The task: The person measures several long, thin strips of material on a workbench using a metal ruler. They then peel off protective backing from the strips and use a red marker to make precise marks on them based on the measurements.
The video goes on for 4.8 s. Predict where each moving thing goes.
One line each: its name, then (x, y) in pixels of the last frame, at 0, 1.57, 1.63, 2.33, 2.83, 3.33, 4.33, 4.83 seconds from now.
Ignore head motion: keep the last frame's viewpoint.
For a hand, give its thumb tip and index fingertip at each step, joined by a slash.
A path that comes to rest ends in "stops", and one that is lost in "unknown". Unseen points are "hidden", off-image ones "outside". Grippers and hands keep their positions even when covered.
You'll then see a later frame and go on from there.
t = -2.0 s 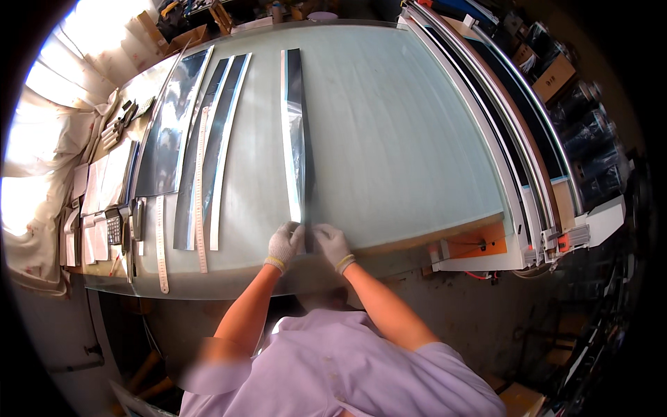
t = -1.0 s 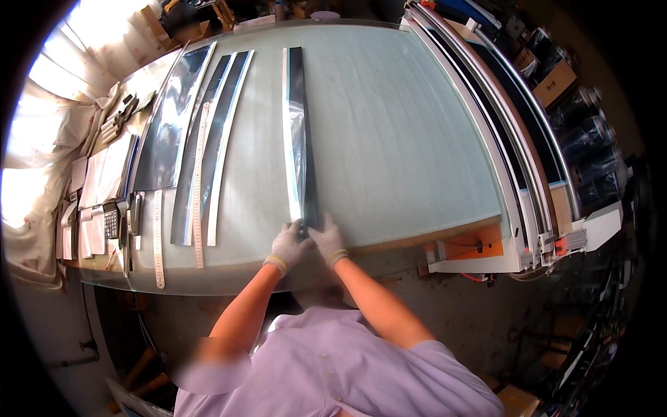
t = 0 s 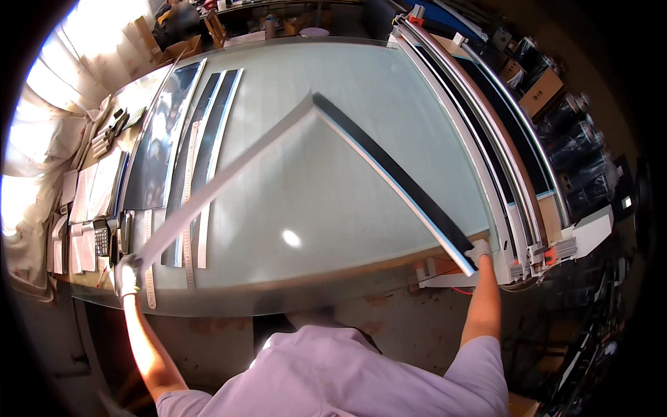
glossy dark film strip with blue and white edge: (236, 167) (232, 198) (230, 208) (218, 171) (211, 161) stops
dark film strip stack with white edge: (398, 177) (374, 175) (374, 175) (370, 177) (372, 187) (315, 193) (308, 197) (309, 195)
left hand: (139, 256)/(138, 254) (166, 327)/(168, 316) (176, 341)/(177, 327) (211, 291)/(206, 277) (280, 274)/(278, 253) (301, 288)/(300, 263) (313, 286)/(319, 283) (317, 285)/(318, 285)
right hand: (466, 255)/(469, 249) (248, 178)/(231, 190) (252, 176)/(240, 188) (370, 187)/(383, 172) (412, 245)/(428, 227) (377, 269)/(384, 255) (341, 293)/(344, 291) (321, 297)/(329, 294)

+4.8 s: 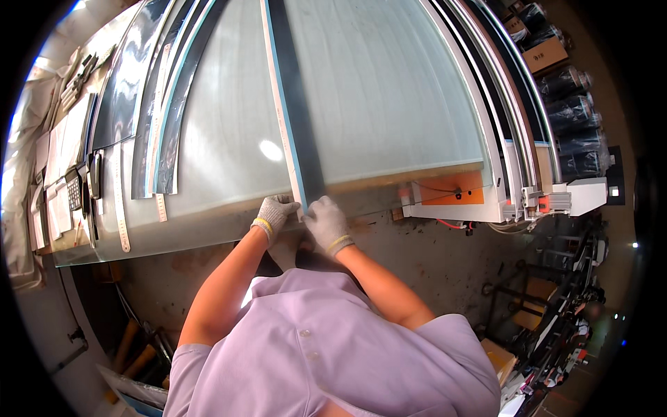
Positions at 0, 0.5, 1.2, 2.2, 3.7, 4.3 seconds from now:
dark film strip stack with white edge: (289, 99) (286, 96) (278, 92) (221, 119) (242, 105) (255, 115)
blue protective backing film: hidden hidden hidden (380, 88) (217, 164) (121, 183)
left hand: (299, 205)/(299, 205) (295, 204)/(297, 203) (290, 205)/(292, 203) (143, 243)/(142, 244) (194, 166)/(198, 155) (172, 227)/(146, 208)
right hand: (303, 218)/(312, 214) (323, 197)/(326, 201) (300, 208)/(303, 210) (471, 142)/(471, 150) (243, 162)/(237, 147) (264, 141)/(256, 134)

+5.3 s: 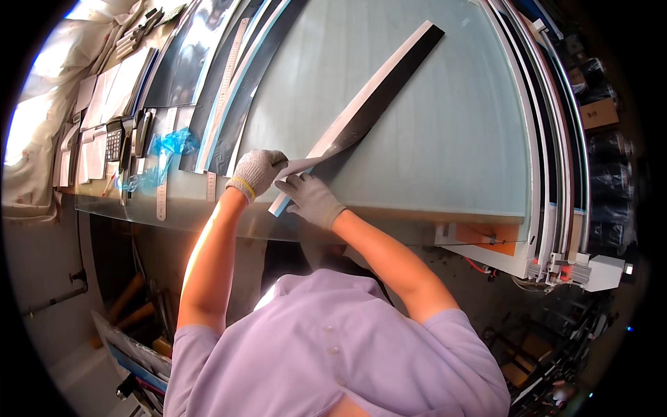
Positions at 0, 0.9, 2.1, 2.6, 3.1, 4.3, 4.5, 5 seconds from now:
dark film strip stack with white edge: (363, 115) (357, 112) (297, 121) (323, 121) (390, 134) (399, 137) stops
blue protective backing film: hidden hidden (410, 118) (485, 149) (127, 125) (133, 144) stops
left hand: (285, 164)/(282, 164) (279, 183)/(273, 177) (265, 181)/(259, 150) (330, 171)/(317, 128) (163, 148)/(140, 126) (301, 217)/(297, 211) (301, 219)/(297, 211) (294, 211)/(290, 201)
right hand: (289, 207)/(281, 188) (292, 197)/(289, 195) (419, 116)/(426, 112) (460, 157)/(457, 152) (318, 208)/(305, 178) (327, 201)/(329, 196) (327, 201)/(330, 195) (321, 189)/(326, 185)

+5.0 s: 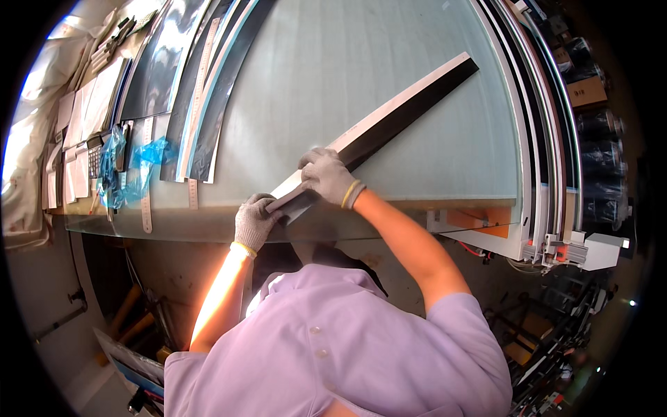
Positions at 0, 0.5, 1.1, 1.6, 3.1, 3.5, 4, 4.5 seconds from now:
dark film strip stack with white edge: (380, 127) (378, 125) (376, 127) (380, 125) (317, 133) (341, 121) (340, 134) (339, 134)
blue protective backing film: hidden hidden hidden hidden (493, 169) (431, 149) (107, 181) (112, 196)
left hand: (278, 211)/(273, 202) (265, 174)/(260, 171) (262, 187)/(259, 186) (262, 189)/(260, 187) (270, 183)/(264, 153) (328, 188)/(328, 145) (126, 193)/(103, 191) (216, 227)/(210, 214)
right hand: (303, 187)/(308, 182) (283, 213)/(278, 197) (284, 207)/(282, 202) (289, 194)/(289, 191) (497, 215)/(499, 218) (384, 165)/(377, 163) (283, 208)/(273, 184) (280, 198)/(278, 185)

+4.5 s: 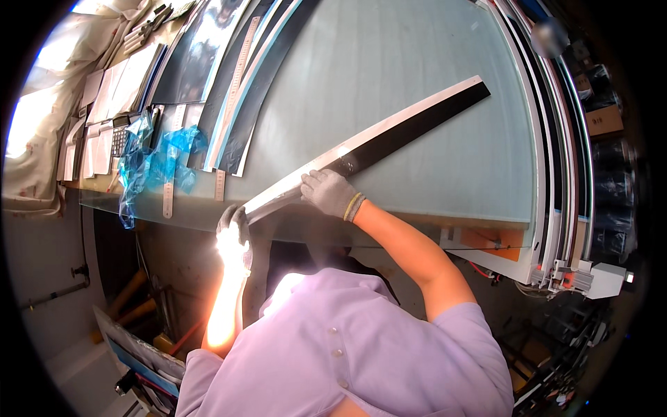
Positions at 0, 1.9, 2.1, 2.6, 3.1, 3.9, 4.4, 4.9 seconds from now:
dark film strip stack with white edge: (370, 144) (375, 135) (375, 135) (373, 130) (330, 144) (348, 115) (360, 108) (368, 115)
blue protective backing film: hidden hidden hidden (289, 203) (481, 171) (526, 209) (183, 153) (173, 158)
left hand: (240, 220)/(235, 206) (257, 183)/(258, 180) (257, 183)/(258, 178) (244, 180)/(243, 176) (160, 208)/(154, 197) (318, 176)/(306, 145) (207, 139)/(206, 130) (223, 204)/(211, 192)
right hand: (306, 200)/(305, 187) (287, 202)/(284, 192) (287, 197)/(283, 191) (304, 196)/(303, 192) (543, 228)/(546, 233) (530, 216)/(529, 215) (323, 157)/(321, 133) (355, 170)/(337, 139)

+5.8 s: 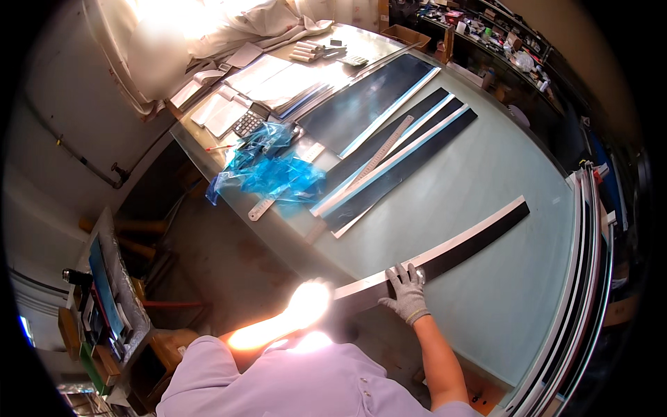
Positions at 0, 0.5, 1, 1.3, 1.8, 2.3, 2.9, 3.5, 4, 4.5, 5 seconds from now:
dark film strip stack with white edge: (432, 261) (470, 221) (453, 209) (453, 209) (471, 210) (471, 233) (478, 250) stops
metal ruler: (360, 177) (360, 177) (360, 177) (360, 177) (365, 172) (332, 188) (449, 339) (459, 352) (451, 339) (458, 341) (464, 329)
red and white marker: (219, 148) (219, 148) (222, 153) (257, 176) (425, 293) (420, 320) (440, 337) (466, 360) (460, 350) (465, 344) (467, 330)
left hand: (329, 300)/(328, 297) (242, 194)/(241, 191) (217, 164)/(211, 160) (244, 188)/(241, 188) (317, 233)/(311, 222) (263, 251)/(257, 245) (356, 303)/(355, 296) (387, 309)/(405, 289) (388, 309)/(395, 304) (401, 293)/(418, 279) (405, 296)/(416, 272)
right hand: (382, 302)/(390, 271) (420, 287)/(436, 267) (392, 270)/(411, 255) (308, 230)/(314, 214) (414, 293)/(429, 287) (405, 321)/(418, 312) (425, 336)/(428, 324) (452, 364)/(460, 350) (443, 355)/(451, 345) (450, 346)/(458, 339) (453, 331)/(467, 320)

